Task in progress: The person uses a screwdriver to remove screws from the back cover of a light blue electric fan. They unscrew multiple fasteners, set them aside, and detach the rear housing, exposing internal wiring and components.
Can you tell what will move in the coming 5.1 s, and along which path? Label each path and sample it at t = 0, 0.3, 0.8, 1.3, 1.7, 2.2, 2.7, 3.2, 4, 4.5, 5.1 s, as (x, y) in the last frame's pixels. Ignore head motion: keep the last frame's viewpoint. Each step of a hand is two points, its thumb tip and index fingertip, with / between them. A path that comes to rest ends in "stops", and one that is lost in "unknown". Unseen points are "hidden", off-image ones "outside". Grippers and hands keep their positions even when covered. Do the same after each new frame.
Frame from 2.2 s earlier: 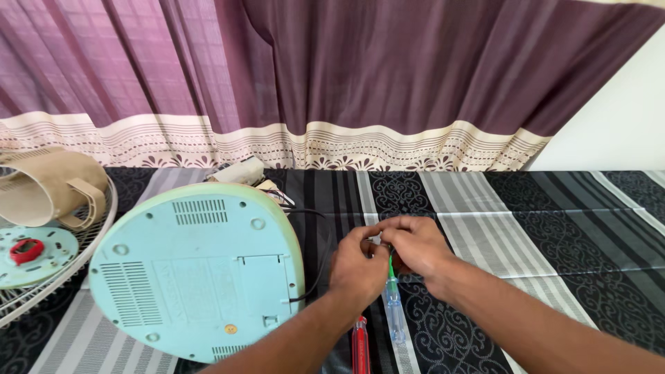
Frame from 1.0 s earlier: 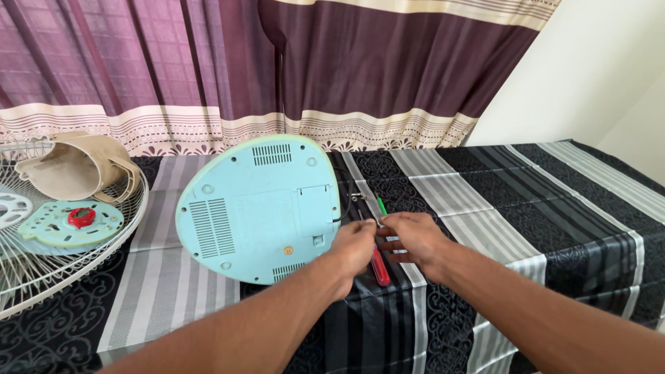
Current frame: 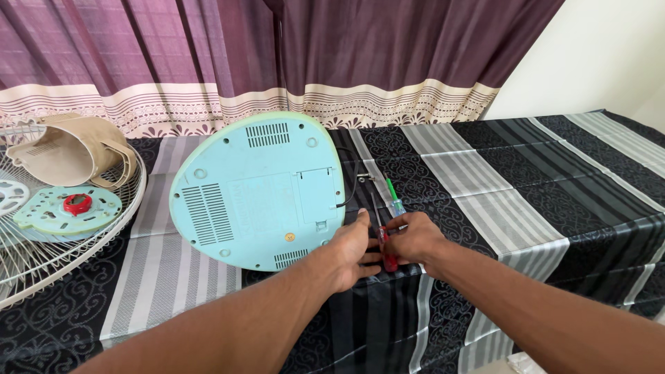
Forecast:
light blue fan base: (258, 193) (258, 193) (258, 193) (258, 193) (274, 198) (290, 196) (299, 196) (298, 193) (299, 190) (293, 192) (290, 196)
red-handled screwdriver: (383, 235) (389, 221) (369, 168) (345, 132) (322, 126) (357, 133) (352, 143) (278, 175) (243, 199) (239, 178) (221, 163)
left hand: (363, 210)/(376, 229) (372, 199)/(383, 212) (364, 169)/(370, 166) (254, 152)/(250, 138) (213, 165)/(194, 137) (242, 179)/(210, 142) (259, 167)/(231, 128) (245, 171)/(235, 135) (228, 172)/(230, 129) (228, 170)/(234, 139) (233, 169)/(237, 132)
right hand: (383, 249)/(389, 230) (386, 227)/(390, 214) (368, 180)/(367, 167) (339, 143)/(339, 144) (303, 147)/(302, 104) (349, 156)/(344, 119) (337, 151)/(358, 127) (260, 205)/(268, 174) (215, 204)/(218, 209) (218, 199)/(229, 176) (235, 201)/(219, 171)

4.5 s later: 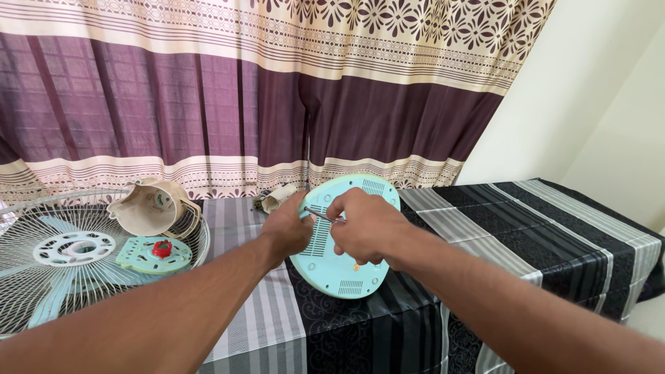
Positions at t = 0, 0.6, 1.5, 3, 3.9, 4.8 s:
red-handled screwdriver: (335, 220) (328, 210) (341, 218) (348, 214) (351, 214) (352, 221)
right hand: (343, 228)/(337, 217) (358, 228)/(339, 212) (343, 219)/(352, 225) (351, 221)/(341, 200) (355, 220)/(350, 192) (353, 223)/(364, 246)

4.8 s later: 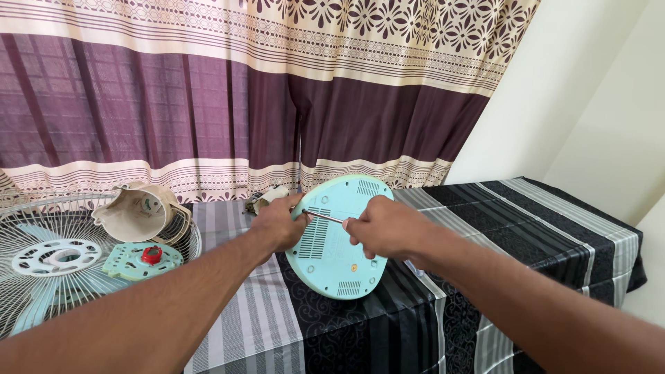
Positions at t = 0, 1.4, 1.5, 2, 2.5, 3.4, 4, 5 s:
left hand: (309, 217)/(309, 200) (312, 219)/(313, 204) (312, 218)/(315, 207) (313, 217)/(317, 206) (312, 219)/(314, 205) (313, 219)/(317, 209) stops
right hand: (345, 224)/(356, 246) (350, 216)/(344, 246) (355, 213)/(343, 241) (358, 226)/(358, 219) (343, 222)/(356, 235) (366, 228)/(354, 198) (354, 216)/(365, 230) (363, 213)/(364, 207)

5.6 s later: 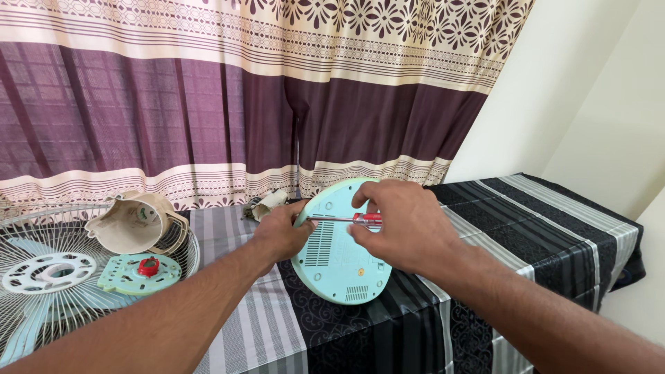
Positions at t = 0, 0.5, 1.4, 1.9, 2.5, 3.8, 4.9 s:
light blue fan base: (341, 241) (339, 240) (334, 243) (324, 246) stops
red-handled screwdriver: (354, 219) (354, 218) (353, 230) (353, 225) (364, 225) (385, 198) (456, 193)
left hand: (314, 225)/(318, 210) (314, 222)/(317, 207) (310, 235)/(299, 223) (298, 240)/(279, 215) (300, 228)/(283, 195) (380, 199)/(370, 177) (440, 197)/(430, 180)
right hand: (352, 227)/(358, 203) (362, 227)/(352, 195) (362, 239)/(361, 219) (355, 228)/(354, 236) (370, 225)/(364, 232) (389, 195)/(378, 203) (450, 196)/(436, 199)

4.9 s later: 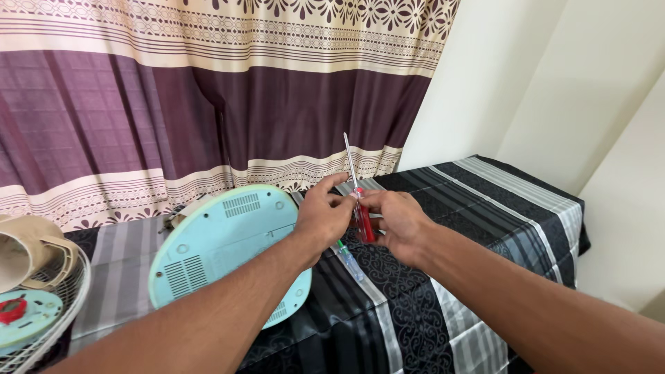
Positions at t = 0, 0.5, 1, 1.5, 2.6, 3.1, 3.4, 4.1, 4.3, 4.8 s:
red-handled screwdriver: (359, 195) (391, 200) (380, 218) (373, 224) (364, 247) (360, 255) stops
small metal screw: hidden hidden hidden hidden hidden hidden (389, 234) (387, 211) (372, 208) (303, 205)
left hand: (353, 198)/(346, 177) (383, 211)/(377, 195) (377, 233)/(367, 214) (374, 241)/(364, 220) (367, 259)/(368, 249) (379, 246)/(376, 240) (384, 233)/(381, 225) (386, 217)/(385, 214) (374, 214)/(372, 210) (296, 214)/(300, 211)
right hand: (361, 197)/(349, 200) (389, 202)/(380, 205) (380, 219)/(373, 220) (374, 226)/(368, 229) (370, 258)/(365, 248) (378, 241)/(374, 238) (384, 227)/(380, 224) (391, 211)/(386, 210) (374, 210)/(370, 206) (304, 207)/(303, 205)

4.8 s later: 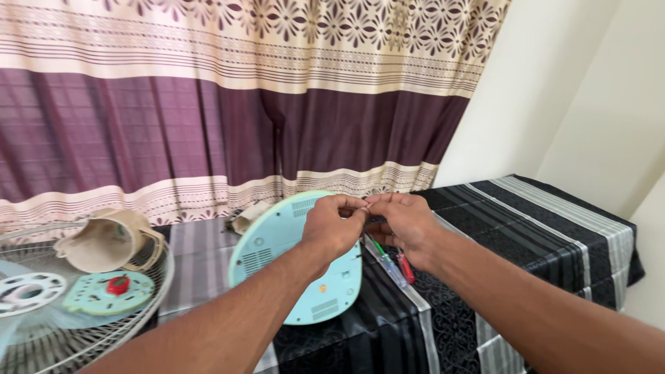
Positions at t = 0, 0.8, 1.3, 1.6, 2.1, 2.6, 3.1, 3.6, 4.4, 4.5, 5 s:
small metal screw: (368, 206) (255, 239) hidden hidden hidden hidden hidden hidden hidden hidden hidden
left hand: (363, 213)/(365, 211) (248, 247)/(254, 242) (217, 281)/(222, 247) (219, 281)/(230, 250) (218, 280)/(234, 249) (228, 274)/(237, 249) (228, 275)/(236, 248) (223, 274)/(235, 251) stops
right hand: (369, 208)/(367, 206) (258, 239)/(255, 240) (234, 272)/(238, 279) (226, 267)/(233, 281) (239, 264)/(241, 276) (236, 265)/(245, 278) (235, 271)/(251, 266) (234, 275)/(245, 272) (239, 275)/(233, 262) (237, 274)/(233, 262) (234, 268)/(241, 267)

